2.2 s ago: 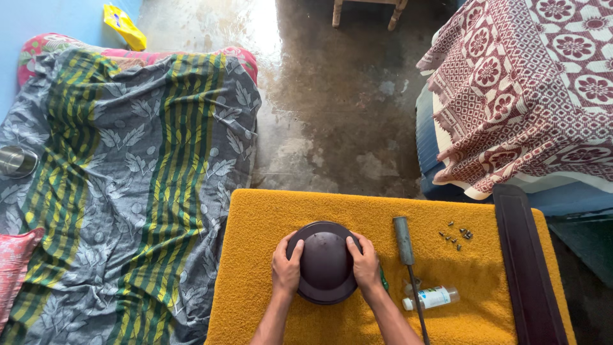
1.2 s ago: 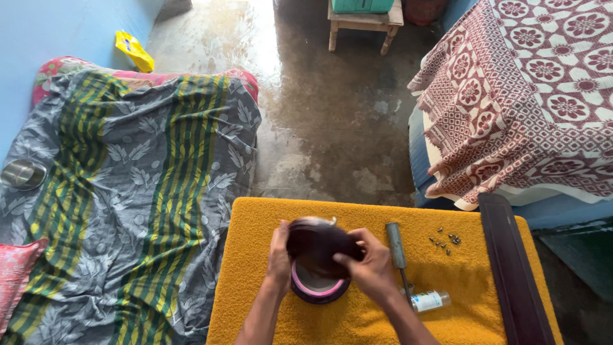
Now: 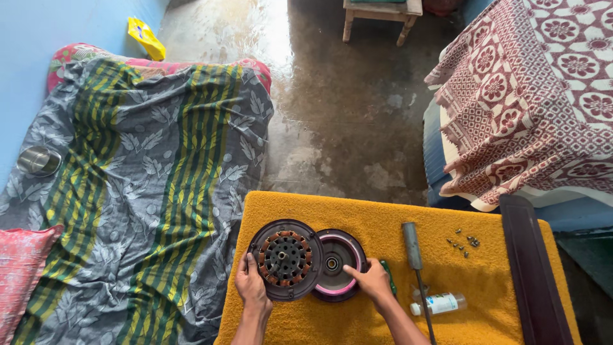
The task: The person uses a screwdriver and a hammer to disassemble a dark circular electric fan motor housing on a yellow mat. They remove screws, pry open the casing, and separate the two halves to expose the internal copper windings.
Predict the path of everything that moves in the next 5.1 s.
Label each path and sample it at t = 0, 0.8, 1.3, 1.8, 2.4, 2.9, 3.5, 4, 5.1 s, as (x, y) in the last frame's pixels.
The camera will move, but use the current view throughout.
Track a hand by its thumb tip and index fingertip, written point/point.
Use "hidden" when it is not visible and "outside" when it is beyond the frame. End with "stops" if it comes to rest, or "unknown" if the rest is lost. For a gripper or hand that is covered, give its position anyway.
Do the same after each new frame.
motor housing half with copper windings: (284, 259) (308, 254) (312, 256) (312, 253) (311, 253) (313, 254) (314, 257) (316, 260) (320, 262)
motor housing half with pink ring: (334, 265) (376, 231) stops
left hand: (248, 254)/(254, 247) (274, 245)/(278, 240) (284, 240)/(285, 233) (284, 248)/(285, 236) (289, 251)/(285, 235) (290, 253)/(287, 236) (290, 253)/(289, 241) (289, 255)/(287, 242) (307, 285)/(301, 237)
right hand: (349, 267)/(364, 262) (389, 245)/(406, 245) (373, 254)/(396, 238) (311, 254)/(316, 250) (306, 253)/(310, 245) (311, 256)/(309, 249) (311, 259)/(310, 250) (325, 266)/(334, 234) (367, 271)/(377, 263)

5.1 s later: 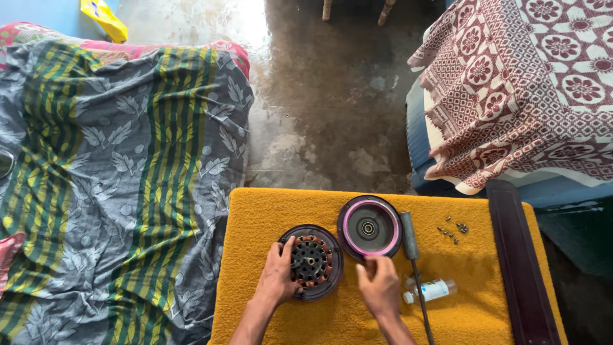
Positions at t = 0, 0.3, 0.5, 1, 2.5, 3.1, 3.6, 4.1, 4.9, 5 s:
green-handled screwdriver: (383, 277) (383, 276) (376, 278) (375, 278) (357, 269) (355, 272) (353, 270) (351, 269) (350, 274) (349, 277)
left hand: (297, 287)/(289, 236) (308, 290)/(285, 237) (318, 288)/(285, 235) (325, 283)/(289, 234) (326, 280)/(292, 233) (327, 280)/(295, 233) (323, 280)/(295, 231) (324, 280)/(296, 230) (305, 276)/(283, 235) (282, 253)/(265, 231)
right hand: (359, 267)/(368, 258) (376, 273)/(382, 273) (380, 268)/(380, 276) (381, 263)/(380, 276) (352, 273)/(356, 264) (352, 276)/(356, 267) (349, 274)/(357, 266) (348, 273)/(351, 264) (348, 278)/(359, 274) (347, 279)/(357, 275)

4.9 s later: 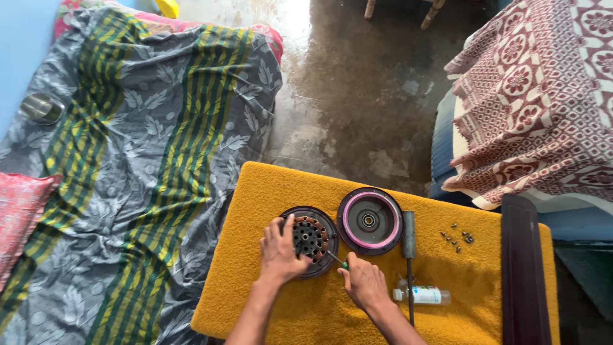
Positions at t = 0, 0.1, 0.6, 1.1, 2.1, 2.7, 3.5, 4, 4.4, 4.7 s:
green-handled screwdriver: (342, 264) (340, 264) (335, 253) (338, 247) (332, 254) (340, 248) (340, 243) hidden hidden hidden
left hand: (300, 259)/(286, 216) (282, 234)/(270, 210) (272, 213)/(279, 223) (273, 214)/(280, 225) (269, 214)/(277, 224) (270, 215)/(278, 226) (270, 213)/(274, 221) (279, 216)/(282, 223) (294, 224)/(293, 229) (292, 230)/(301, 228)
right hand: (340, 268)/(352, 266) (339, 270)/(350, 267) (335, 261)/(349, 271) (335, 262)/(351, 265) (332, 263)/(343, 271) (342, 257)/(354, 267) (344, 255)/(351, 264) (340, 270)/(349, 248) (332, 243)/(328, 239) (327, 245)/(335, 247)

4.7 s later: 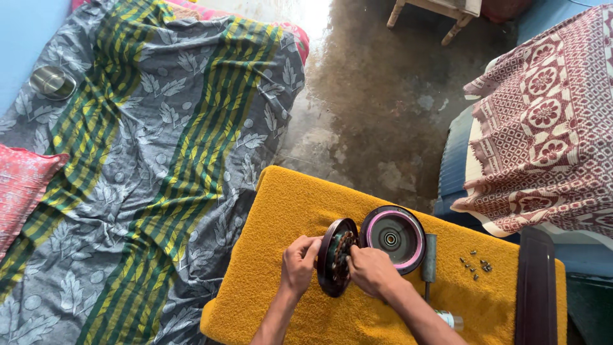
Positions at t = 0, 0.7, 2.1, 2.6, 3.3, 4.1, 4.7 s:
motor housing half with copper windings: (337, 257) (332, 260) (326, 261) (316, 270) (321, 268) (334, 269) (319, 255)
left hand: (317, 241)/(325, 238) (324, 252)/(323, 238) (310, 245)/(315, 245) (293, 242)/(301, 252) (286, 247)/(297, 265) (299, 241)/(309, 255) (291, 227)/(297, 243)
right hand: (349, 257)/(356, 260) (345, 263)/(352, 265) (334, 259)/(346, 276) (336, 279)/(336, 254) (320, 265)/(332, 260) (351, 246)/(342, 272) (416, 285)/(418, 281)

